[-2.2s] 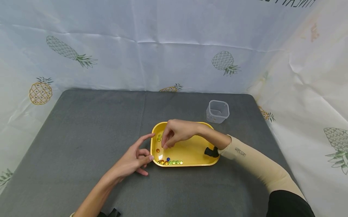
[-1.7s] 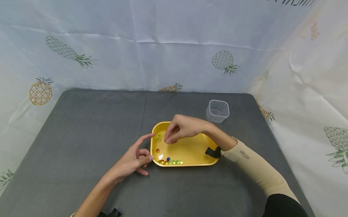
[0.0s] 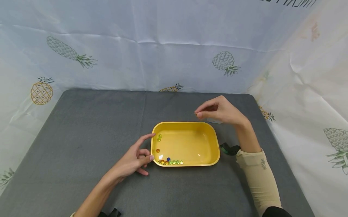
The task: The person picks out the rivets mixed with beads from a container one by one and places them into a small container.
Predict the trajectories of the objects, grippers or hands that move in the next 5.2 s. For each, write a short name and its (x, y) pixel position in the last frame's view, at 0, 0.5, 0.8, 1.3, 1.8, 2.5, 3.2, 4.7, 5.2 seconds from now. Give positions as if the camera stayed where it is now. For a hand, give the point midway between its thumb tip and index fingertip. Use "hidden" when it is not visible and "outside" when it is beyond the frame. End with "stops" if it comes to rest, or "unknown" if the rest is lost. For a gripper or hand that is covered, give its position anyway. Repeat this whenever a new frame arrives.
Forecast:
small metal rivet: (195, 115) (208, 108) (214, 107) (215, 107) (214, 108) (213, 109) hidden hidden hidden
right hand: (198, 116) (211, 109) (216, 106) (217, 106) (216, 107) (215, 109) (215, 109) (215, 108) (211, 107)

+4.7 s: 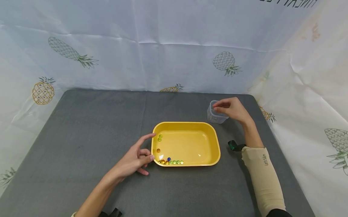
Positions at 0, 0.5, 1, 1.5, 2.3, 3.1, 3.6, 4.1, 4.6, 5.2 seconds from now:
right hand: (215, 109) (212, 107) (196, 110) (177, 121) (163, 143) (159, 159) (160, 165) (160, 165) (160, 157) (161, 154)

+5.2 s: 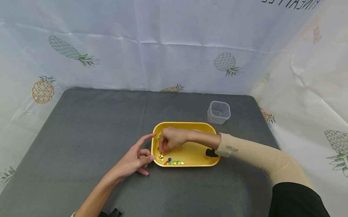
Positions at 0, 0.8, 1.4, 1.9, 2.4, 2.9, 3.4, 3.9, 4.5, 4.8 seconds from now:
small metal rivet: (162, 154) (162, 147) (163, 142) (166, 134) (173, 126) (183, 116) (199, 109) (211, 107) (217, 109) (217, 109)
right hand: (161, 155) (162, 148) (163, 143) (167, 136) (174, 127) (186, 118) (202, 110) (213, 107) (220, 109) (219, 110)

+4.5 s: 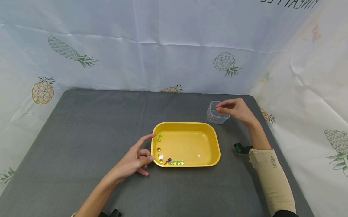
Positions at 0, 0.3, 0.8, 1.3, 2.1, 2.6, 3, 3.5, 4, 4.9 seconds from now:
right hand: (219, 109) (219, 110) (218, 110) (218, 110) (219, 109) (214, 110) (204, 111) (189, 116) (173, 123) (158, 143)

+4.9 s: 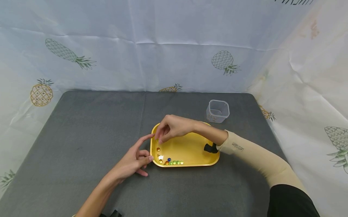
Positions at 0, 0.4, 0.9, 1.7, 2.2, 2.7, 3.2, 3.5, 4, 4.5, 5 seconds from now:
small metal rivet: hidden hidden hidden hidden hidden hidden (159, 148) (162, 141) (168, 132) (176, 122) (184, 116)
right hand: (157, 143) (155, 149) (157, 156) (157, 159) (157, 159) (157, 156) (160, 149) (162, 143) (169, 134) (177, 124) (187, 117)

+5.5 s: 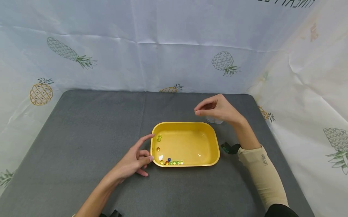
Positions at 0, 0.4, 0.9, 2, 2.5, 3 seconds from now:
small metal rivet: (195, 112) (204, 108) (211, 107) (218, 107) stops
right hand: (197, 113) (206, 109) (214, 108) (220, 107) stops

